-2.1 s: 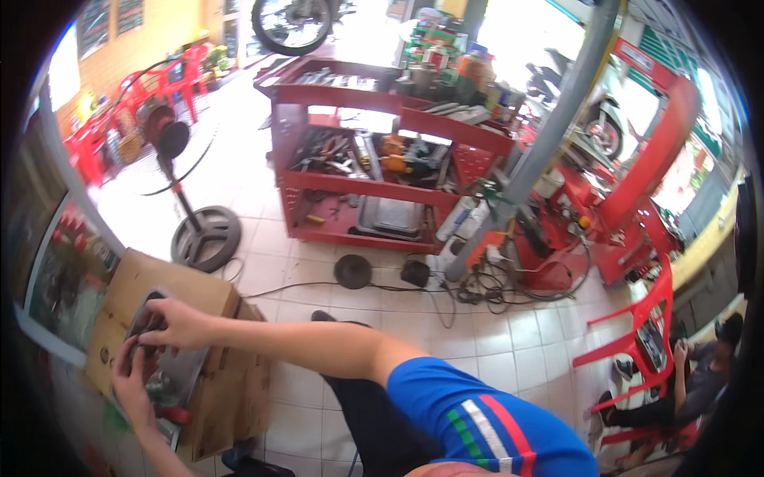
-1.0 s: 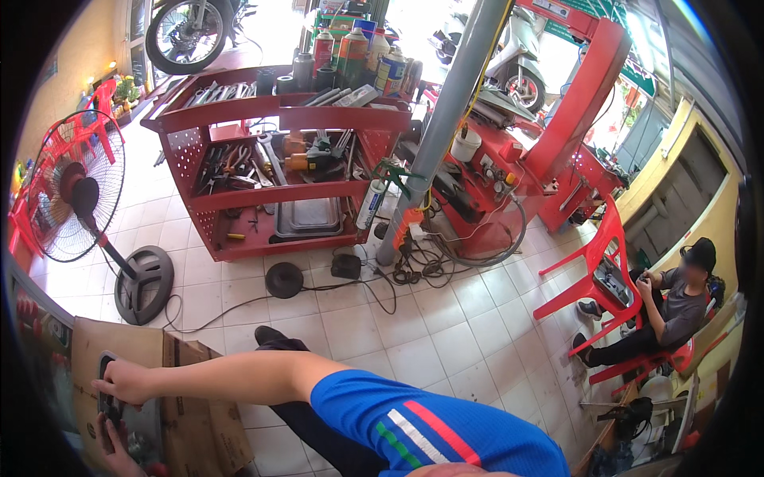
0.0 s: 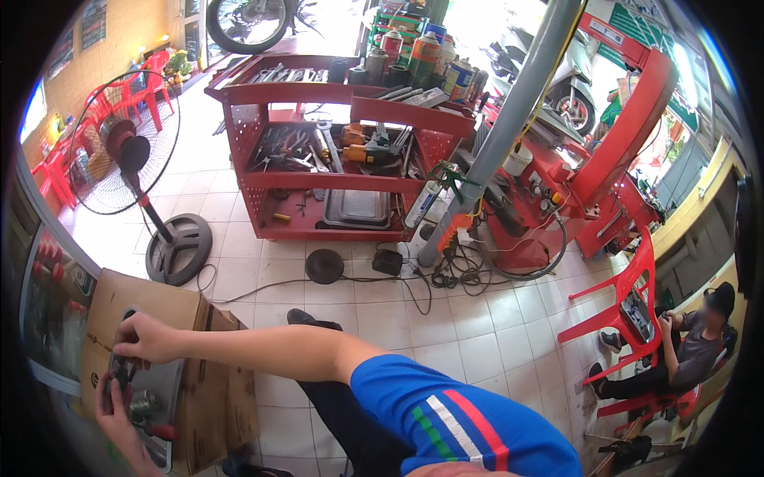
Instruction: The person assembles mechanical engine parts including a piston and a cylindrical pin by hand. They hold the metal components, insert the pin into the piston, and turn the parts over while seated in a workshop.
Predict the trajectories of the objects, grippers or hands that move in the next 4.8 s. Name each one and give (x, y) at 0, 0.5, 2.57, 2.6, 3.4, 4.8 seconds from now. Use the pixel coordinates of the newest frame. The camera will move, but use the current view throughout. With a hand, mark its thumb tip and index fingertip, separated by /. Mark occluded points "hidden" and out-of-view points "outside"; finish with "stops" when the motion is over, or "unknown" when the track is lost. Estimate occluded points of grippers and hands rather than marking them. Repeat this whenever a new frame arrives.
dark metal cylindrical part with pin: (122, 361) (121, 359) (135, 328) (135, 327) (112, 337) (133, 359)
left hand: (109, 383)/(104, 371) (109, 376)/(106, 367) (129, 344)/(131, 338) (128, 344)/(130, 338) (102, 357)/(96, 357) (128, 362)/(114, 355)
right hand: (119, 350)/(127, 355) (117, 349)/(122, 346) (135, 292)/(122, 304) (137, 291)/(123, 305) (114, 349)/(114, 327) (133, 380)/(134, 366)

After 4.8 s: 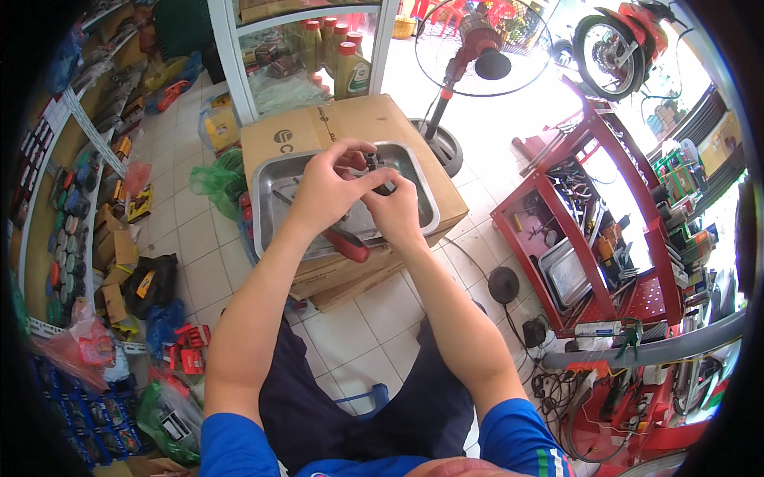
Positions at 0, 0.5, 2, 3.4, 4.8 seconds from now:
dark metal cylindrical part with pin: (381, 176) (382, 179) (391, 186) (411, 175) (393, 186)
left hand: (383, 175)/(369, 154) (385, 161)/(373, 138) (401, 178)/(394, 150) (422, 199)/(409, 150) (399, 174)/(380, 135)
right hand: (354, 185)/(363, 179) (355, 177)/(364, 179) (363, 185)/(369, 176) (385, 180)/(400, 169) (367, 192)/(372, 179)

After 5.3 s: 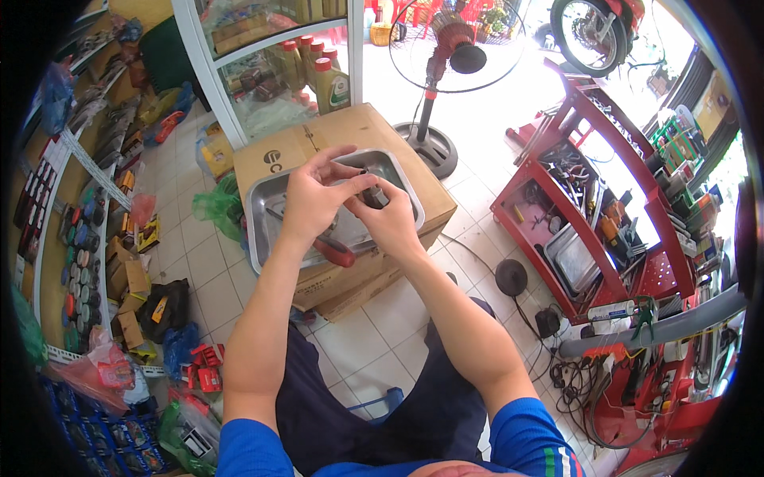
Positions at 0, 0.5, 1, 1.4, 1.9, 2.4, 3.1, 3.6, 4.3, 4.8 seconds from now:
dark metal cylindrical part with pin: (374, 193) (371, 193) (374, 194) (375, 192) (371, 194) (378, 188) (377, 191) (377, 187) (360, 205) (369, 186)
left hand: (367, 180)/(355, 151) (367, 181)/(366, 158) (368, 176)/(360, 156) (368, 177)/(361, 155) (369, 180)/(363, 165) (372, 178)/(375, 160) (376, 177)/(376, 160) (365, 166)/(361, 154) (350, 171)/(339, 161) (348, 184)/(336, 178)
right hand: (346, 198)/(357, 192) (345, 200)/(353, 191) (347, 198)/(360, 194) (348, 198)/(358, 194) (346, 200)/(357, 192) (349, 199)/(359, 197) (348, 199)/(357, 200) (352, 195)/(357, 194) (359, 223)/(365, 199) (376, 157)/(365, 166)

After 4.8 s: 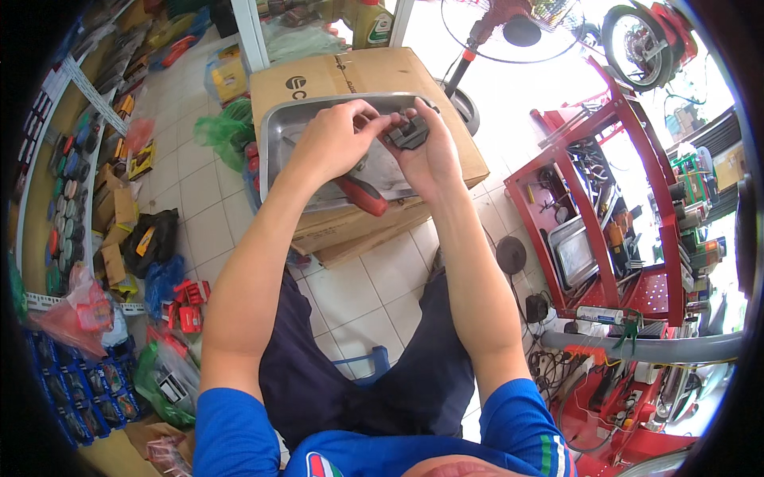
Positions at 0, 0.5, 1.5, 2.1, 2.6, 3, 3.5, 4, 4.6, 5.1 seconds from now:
dark metal cylindrical part with pin: (408, 131) (424, 129) stops
left hand: (388, 124)/(373, 115) (404, 135)/(396, 125) (408, 107)/(401, 106) (413, 118)/(411, 110) (408, 113)/(401, 99) (411, 118)/(403, 99) (414, 122)/(407, 97) (413, 122)/(408, 97) (408, 120)/(403, 100) (406, 117)/(404, 99)
right hand: (423, 101)/(409, 109) (449, 105)/(429, 109) (446, 116)/(434, 129) (448, 113)/(437, 128) (451, 110)/(440, 126) (459, 108)/(439, 124) (457, 109)/(444, 125) (462, 107)/(441, 126) (460, 107)/(436, 128) (459, 107)/(433, 127)

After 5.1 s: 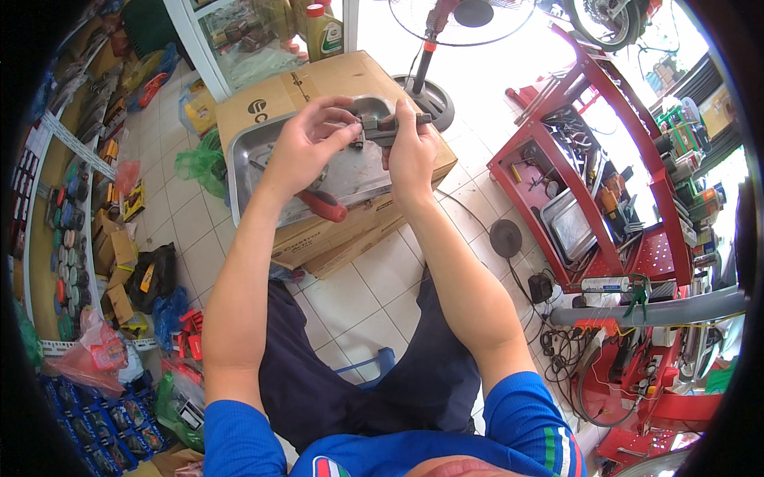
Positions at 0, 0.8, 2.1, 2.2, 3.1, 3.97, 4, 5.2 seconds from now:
dark metal cylindrical part with pin: (381, 128) (380, 129) (366, 117) (360, 117) (360, 121) (373, 123) stops
left hand: (352, 121)/(351, 104) (351, 119)/(352, 105) (329, 115)/(332, 105) (327, 115)/(330, 105) (327, 120)/(327, 114) (345, 117)/(347, 121) (346, 116)/(348, 122) (351, 125)/(351, 126)
right hand: (406, 100)/(385, 126) (404, 101)/(385, 128) (388, 98)/(372, 127) (380, 101)/(366, 125) unknown

